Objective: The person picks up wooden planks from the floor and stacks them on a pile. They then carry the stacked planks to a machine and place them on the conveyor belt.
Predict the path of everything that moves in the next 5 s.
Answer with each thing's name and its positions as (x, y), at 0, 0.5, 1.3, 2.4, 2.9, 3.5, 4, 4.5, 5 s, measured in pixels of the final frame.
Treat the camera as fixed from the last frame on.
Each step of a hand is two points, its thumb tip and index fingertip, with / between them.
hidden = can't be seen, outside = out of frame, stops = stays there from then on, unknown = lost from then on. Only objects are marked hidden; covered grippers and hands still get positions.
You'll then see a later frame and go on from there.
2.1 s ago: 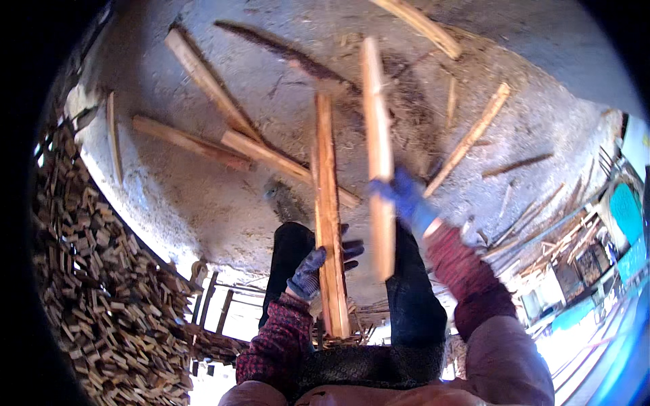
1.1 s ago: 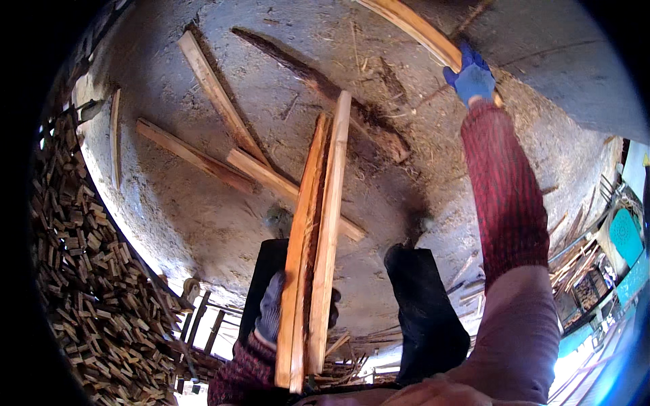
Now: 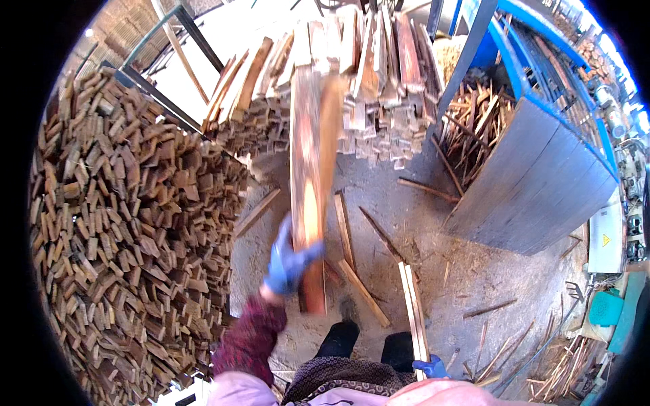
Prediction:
thin pale plank: (419, 320) (406, 303) (486, 402) hidden hidden hidden hidden hidden hidden
pale yellowish plank: (410, 320) (394, 295) (361, 345) (322, 327) (321, 326) (313, 342) outside (231, 386) (369, 344)
tan plank: (364, 292) (364, 292) (364, 292) (340, 321) (343, 320) (341, 328) outside hidden hidden
reddish-brown plank: (331, 272) (331, 272) (331, 272) (331, 272) (331, 272) (331, 328) outside hidden hidden
light brown plank: (344, 229) (344, 229) (344, 229) (344, 229) (330, 253) (322, 324) outside hidden hidden
left hand: (318, 242)/(301, 212) (396, 298)/(400, 301) (372, 358)/(375, 353) (327, 332)/(333, 330) (328, 328)/(331, 327) (328, 346)/(329, 344) outside (244, 395)/(247, 381) (380, 361)/(381, 336)
right hand: (413, 365)/(418, 359) (403, 339)/(402, 338) (488, 387)/(494, 389) (345, 271)/(353, 267) (332, 270)/(336, 261) (342, 343)/(346, 338) outside outside outside/(410, 402)

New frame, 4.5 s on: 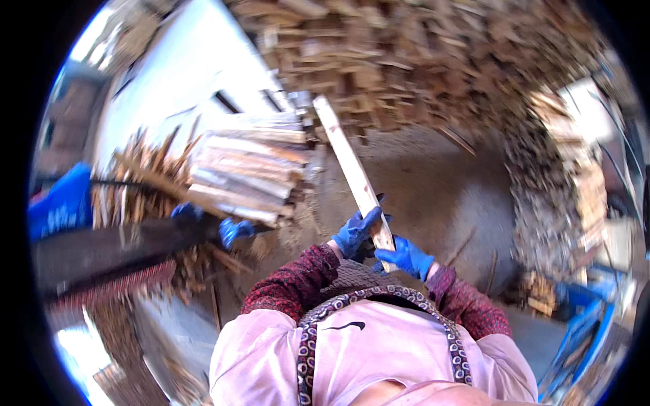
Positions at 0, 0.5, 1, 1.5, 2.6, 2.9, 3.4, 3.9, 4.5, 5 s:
pale yellowish plank: (354, 178) (496, 309) (497, 398) outside hidden hidden hidden hidden hidden hidden
left hand: (376, 209)/(381, 200) (498, 320)/(496, 308) (502, 391)/(499, 387) (464, 402)/(462, 401) outside outside outside (534, 397)/(534, 395) (568, 389)/(568, 388) (578, 386)/(578, 385)
right hand: (376, 253)/(374, 250) (440, 364)/(448, 354) outside outside outside outside outside outside outside outside

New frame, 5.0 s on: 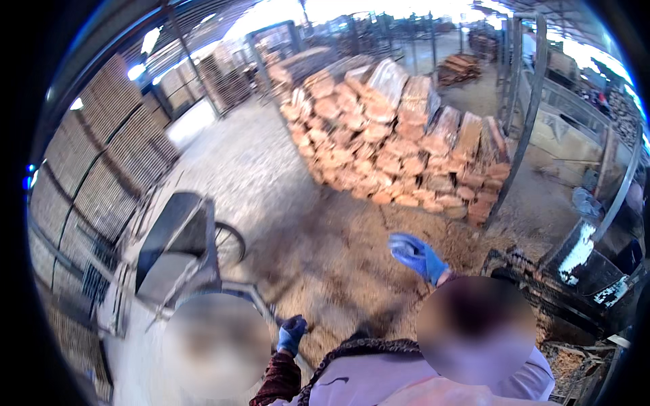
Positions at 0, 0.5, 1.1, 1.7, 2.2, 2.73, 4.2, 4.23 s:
bunch of wide bark-edged slabs: (384, 86) (384, 86) (403, 71) (400, 118) (477, 118) (479, 74) stops
wide sawdust-covered slab: (416, 101) (416, 101) (416, 101) (416, 101) (416, 101) (416, 101) (428, 134) (430, 142)
left hand: (305, 320)/(304, 314) (343, 107)/(329, 93) (390, 78)/(388, 66) (388, 122)/(397, 123) (460, 163)/(490, 161) (450, 152)/(459, 144) (411, 120)/(421, 127) (414, 124)/(424, 132)
right hand: (398, 256)/(394, 239) (406, 100)/(403, 97) (414, 78)/(410, 77) (417, 142)/(416, 143) (471, 244)/(477, 253) (535, 229)/(546, 242) (434, 145)/(438, 150) (433, 156)/(437, 161)

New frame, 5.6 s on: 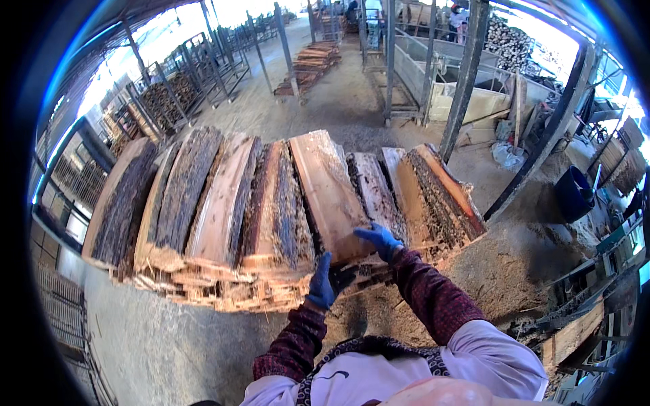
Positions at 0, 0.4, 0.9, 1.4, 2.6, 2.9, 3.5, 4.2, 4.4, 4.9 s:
pale pinkish slab: (328, 195) (351, 230) (518, 309) (581, 350) (576, 348) (576, 348) (576, 348) (576, 348) hidden hidden
narrow dark slab with orange stripe: hidden (413, 257) (413, 257) (413, 257) (346, 178) (362, 179) (383, 281) (548, 328) (518, 322) (424, 290)
wide tan bark-edged slab: hidden hidden hidden hidden (345, 202) (356, 195) (403, 299) (564, 359) (572, 364) (575, 342)
left hand: (324, 255)/(343, 256) (333, 259)/(362, 256) (489, 302)/(497, 299) (517, 386)/(529, 363) (366, 237)/(341, 217) (369, 224)/(357, 216) (371, 311)/(368, 295) (529, 335)/(535, 326) (504, 330)/(505, 326) (429, 296)/(423, 290)
right hand: (358, 226)/(357, 223) (390, 288)/(380, 276) (503, 381)/(534, 354) (579, 354)/(581, 352) (392, 222)/(395, 225) (381, 217)/(394, 207) (402, 297)/(393, 298) (531, 386)/(540, 379) (565, 386)/(566, 379) (504, 327)/(514, 312)

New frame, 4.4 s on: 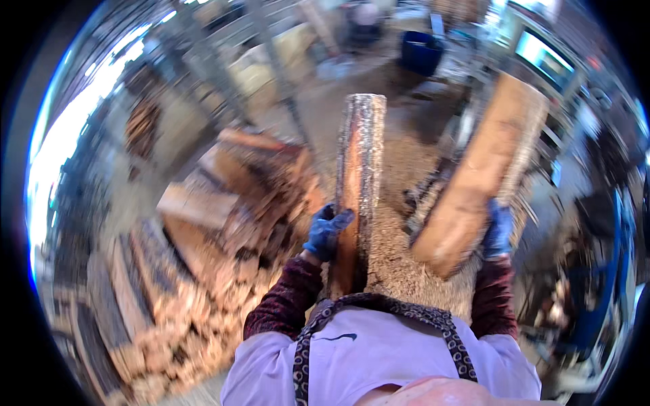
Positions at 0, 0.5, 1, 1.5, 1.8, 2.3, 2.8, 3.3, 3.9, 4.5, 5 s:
narrow dark slab with orange stripe: (357, 193) (275, 232) (203, 248) stops
wide tan bark-edged slab: (482, 178) (477, 157) (477, 157) (477, 157) (477, 157) (477, 157) hidden hidden hidden hidden hidden
flat light brown slab: (199, 206) (199, 206) (199, 201) (225, 222) (268, 209) (508, 172) (487, 162) (487, 162) (487, 162) (487, 162) hidden
thick sawdust-speckled slab: (207, 185) (207, 185) (207, 185) (207, 185) (207, 185) (207, 185) (207, 185) (216, 201) (210, 191) (288, 193) (498, 171)
left hand: (346, 210)/(347, 205) (267, 235)/(265, 235) (230, 252)/(213, 241) (197, 230)/(213, 218) (249, 202)/(272, 188) (395, 220)/(404, 216) (280, 257)/(284, 249) (233, 223)/(219, 223) (196, 225)/(198, 223) (275, 208)/(279, 199) (449, 212)/(449, 172)
right hand: (502, 202)/(496, 195) (359, 205)/(362, 186) (230, 197)/(239, 186) (254, 223)/(259, 217) (317, 245)/(310, 237) (516, 201)/(510, 195) (439, 167)/(459, 147) (248, 215)/(253, 225) (236, 202)/(238, 203) (341, 243)/(338, 217) (514, 186)/(513, 176)

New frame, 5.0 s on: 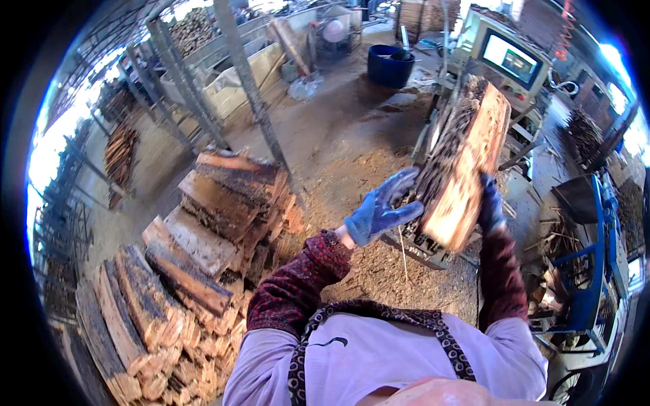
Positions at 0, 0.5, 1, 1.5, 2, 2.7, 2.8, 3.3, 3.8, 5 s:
pale flat-faced slab: (200, 242) (200, 242) (194, 228) (234, 214) (364, 204) (474, 178) (474, 168) (474, 168) (474, 168) hidden
smooth brown slab: (218, 200) (218, 200) (218, 200) (218, 200) (218, 200) (218, 200) (218, 200) (227, 197) (229, 196) (498, 153)
bark slab with red-orange stripe: (239, 165) (239, 165) (239, 165) (239, 165) (239, 165) (239, 165) (239, 165) (239, 165) (239, 165) (297, 228)
left hand: (419, 209)/(415, 172) (255, 273)/(261, 273) (190, 251)/(198, 249) (204, 230)/(225, 221) (362, 174)/(386, 176) (316, 255)/(324, 253) (286, 258)/(295, 258) (230, 224)/(232, 231) (211, 212)/(225, 210) (290, 228)/(282, 221)
right hand: (483, 180)/(481, 171) (299, 222)/(301, 218) (223, 252)/(219, 257) (260, 216)/(265, 199) (399, 250)/(389, 241) (454, 159)/(467, 149) (359, 177)/(366, 156) (259, 207)/(260, 210) (251, 216)/(249, 227) (498, 152)/(504, 148)

